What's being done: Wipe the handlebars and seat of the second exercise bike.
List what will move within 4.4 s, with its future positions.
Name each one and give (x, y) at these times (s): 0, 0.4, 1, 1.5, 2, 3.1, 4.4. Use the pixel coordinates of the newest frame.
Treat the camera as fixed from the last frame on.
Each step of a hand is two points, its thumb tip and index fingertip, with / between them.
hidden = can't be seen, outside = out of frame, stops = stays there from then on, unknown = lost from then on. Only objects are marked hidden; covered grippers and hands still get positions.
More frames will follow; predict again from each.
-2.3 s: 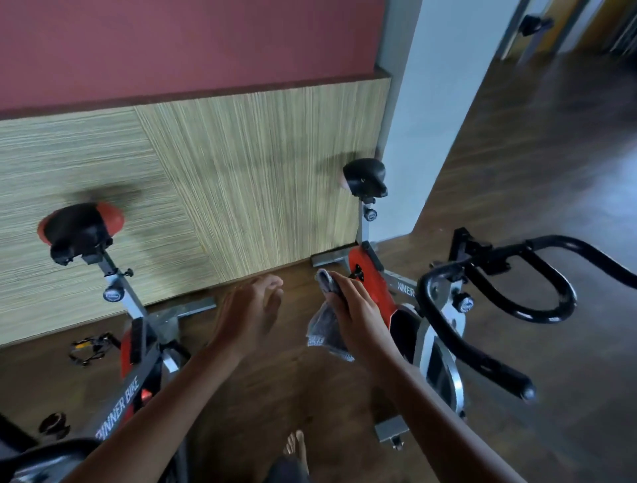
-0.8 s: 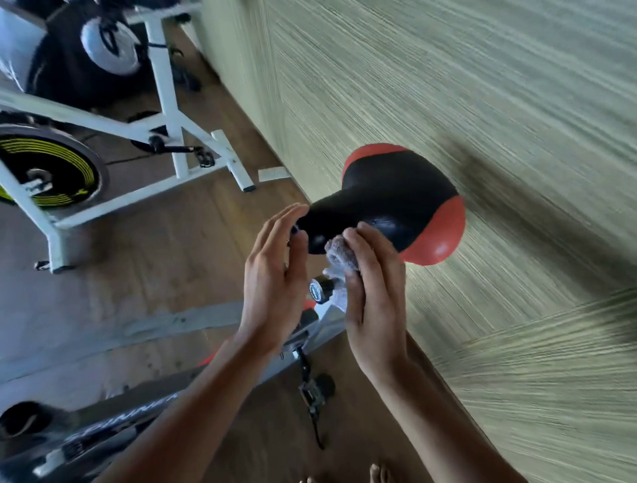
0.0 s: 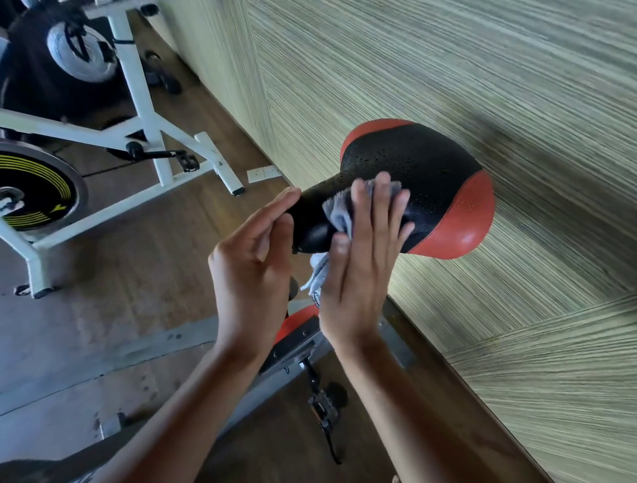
grey cleaning cloth: (340, 217) (347, 207) (418, 224) (457, 212) (461, 199) (402, 137) (451, 175)
left hand: (281, 221)/(290, 194) (280, 221)/(289, 192) (346, 252)/(343, 202) (349, 257)/(343, 200) (367, 243)/(346, 198) (343, 229)/(350, 189) (352, 223)/(334, 177)
right hand: (342, 228)/(357, 180) (342, 227)/(362, 183) (421, 236)/(438, 191) (485, 179)/(486, 153) (469, 177)/(475, 148) (362, 107)/(355, 133) (451, 192)/(435, 161)

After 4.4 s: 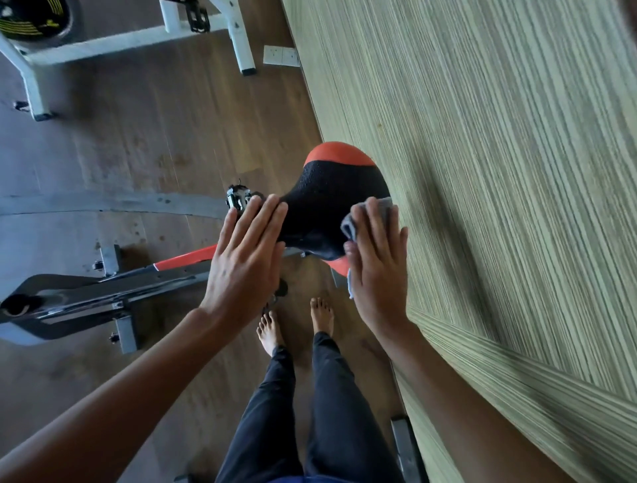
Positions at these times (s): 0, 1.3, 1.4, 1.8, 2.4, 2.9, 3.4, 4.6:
grey cleaning cloth: (358, 227) (345, 170) (342, 175) (336, 158) (347, 181) (351, 197) (322, 195) (269, 215)
left hand: (273, 240)/(272, 203) (272, 237)/(276, 204) (272, 238)/(275, 205) (272, 233)/(274, 201) (270, 233)/(274, 200) (271, 235)/(274, 203) (358, 206)/(346, 165) (332, 210)/(312, 174)
right hand: (349, 242)/(357, 209) (334, 171)/(339, 141) (332, 178)/(332, 151) (325, 154)/(322, 133) (330, 179)/(331, 159) (344, 197)/(352, 171) (381, 177)/(373, 164) (364, 196)/(362, 171)

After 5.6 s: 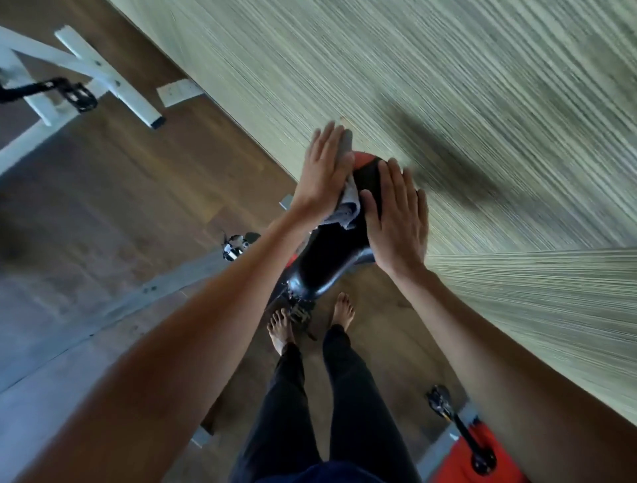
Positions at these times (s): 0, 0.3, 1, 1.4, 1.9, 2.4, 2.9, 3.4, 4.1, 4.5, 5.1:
grey cleaning cloth: (344, 194) (339, 220) (333, 253) (325, 268) (331, 277) (341, 228) (349, 205) (386, 193) (375, 205) (377, 208) (398, 243)
left hand: (346, 156)/(332, 133) (336, 192)/(307, 171) (341, 222)/(317, 187) (340, 234)/(325, 199) (340, 242)/(323, 209) (379, 220)/(347, 186) (332, 236)/(309, 212) (325, 234)/(311, 225) (321, 233)/(314, 227) (324, 233)/(315, 227) (290, 273)/(280, 239)
right hand: (372, 192)/(388, 163) (374, 196)/(391, 167) (355, 202)/(350, 170) (355, 201)/(350, 171) (354, 204)/(348, 174) (400, 192)/(395, 171) (344, 195)/(352, 165) (384, 196)/(384, 167) (373, 208)/(374, 179) (376, 209)/(375, 180) (389, 216)/(373, 176)

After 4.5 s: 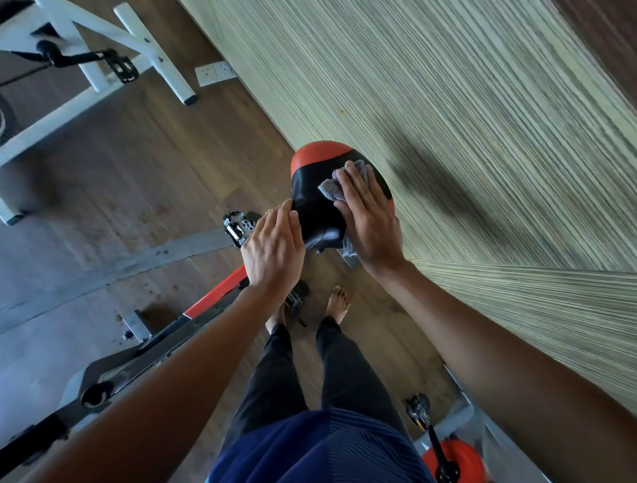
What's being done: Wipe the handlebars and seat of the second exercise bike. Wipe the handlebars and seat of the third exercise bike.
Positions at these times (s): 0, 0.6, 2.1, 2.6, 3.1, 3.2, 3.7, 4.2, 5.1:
grey cleaning cloth: (343, 197) (332, 224) outside outside outside outside outside outside outside
left hand: (288, 212)/(287, 207) (225, 232)/(225, 204) outside outside outside outside outside outside outside
right hand: (341, 198)/(346, 171) (320, 197)/(315, 161) outside outside outside outside outside outside outside

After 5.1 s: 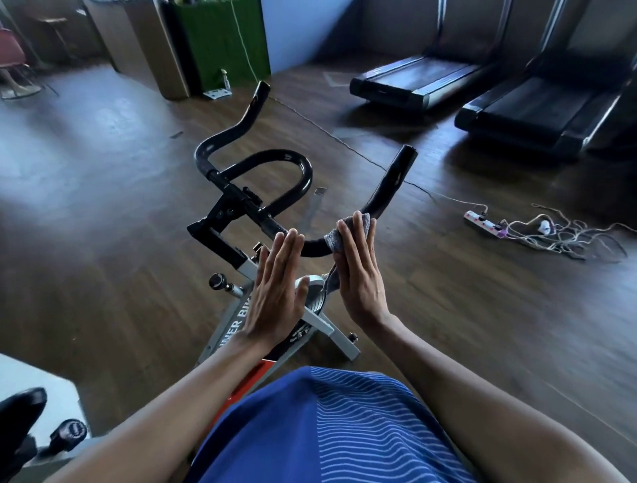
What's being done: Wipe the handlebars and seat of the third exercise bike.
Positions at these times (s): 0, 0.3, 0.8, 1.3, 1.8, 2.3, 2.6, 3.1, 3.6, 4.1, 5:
grey cleaning cloth: (341, 239) (330, 247) (315, 244) (330, 238) (326, 243) (311, 246) (302, 245) (281, 236) (282, 229) (303, 250) (340, 238)
left hand: (302, 276)/(293, 236) (297, 278)/(292, 238) (342, 271)/(332, 233) (358, 246)/(339, 225) (351, 245)/(328, 226) (330, 256)/(322, 231) (319, 261)/(313, 232) (289, 252)/(292, 227) (284, 247)/(292, 220) (297, 256)/(315, 225) (352, 248)/(365, 212)
right hand: (338, 252)/(345, 225) (326, 260)/(335, 232) (324, 269)/(332, 229) (374, 242)/(355, 208) (365, 238)/(349, 217) (351, 236)/(346, 220) (344, 236)/(348, 218) (342, 233)/(352, 217) (347, 239)/(352, 221) (342, 238)/(348, 217) (410, 172)/(406, 146)

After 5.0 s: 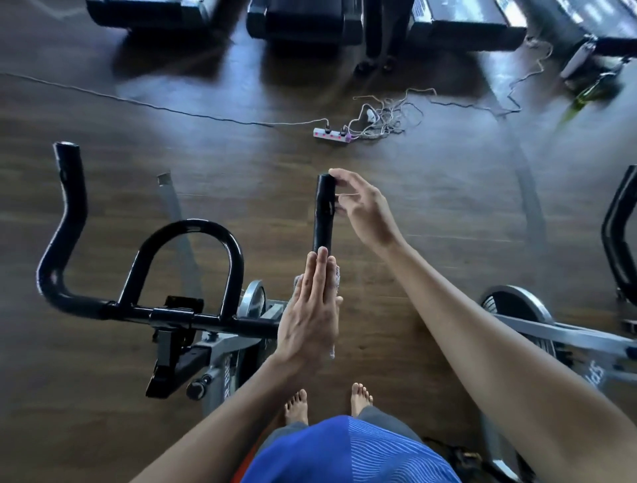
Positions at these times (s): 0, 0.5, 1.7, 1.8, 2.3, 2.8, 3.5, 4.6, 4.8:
grey cleaning cloth: (318, 294) (322, 282) (333, 222) (335, 213) (329, 253) (327, 275) (301, 307) (428, 226) (468, 188)
left hand: (334, 295)/(323, 257) (341, 291)/(326, 249) (342, 220)/(327, 180) (342, 209)/(329, 169) (340, 263)/(334, 216) (343, 282)/(331, 240) (282, 279)/(289, 250) (392, 173)/(397, 158) (423, 143)/(423, 133)
right hand: (343, 204)/(324, 179) (343, 201)/(326, 174) (356, 180)/(334, 180) (357, 178)/(338, 173) (337, 190)/(330, 181) (330, 185)/(331, 180) (302, 278)/(318, 252) (431, 195)/(448, 169) (468, 157)/(481, 130)

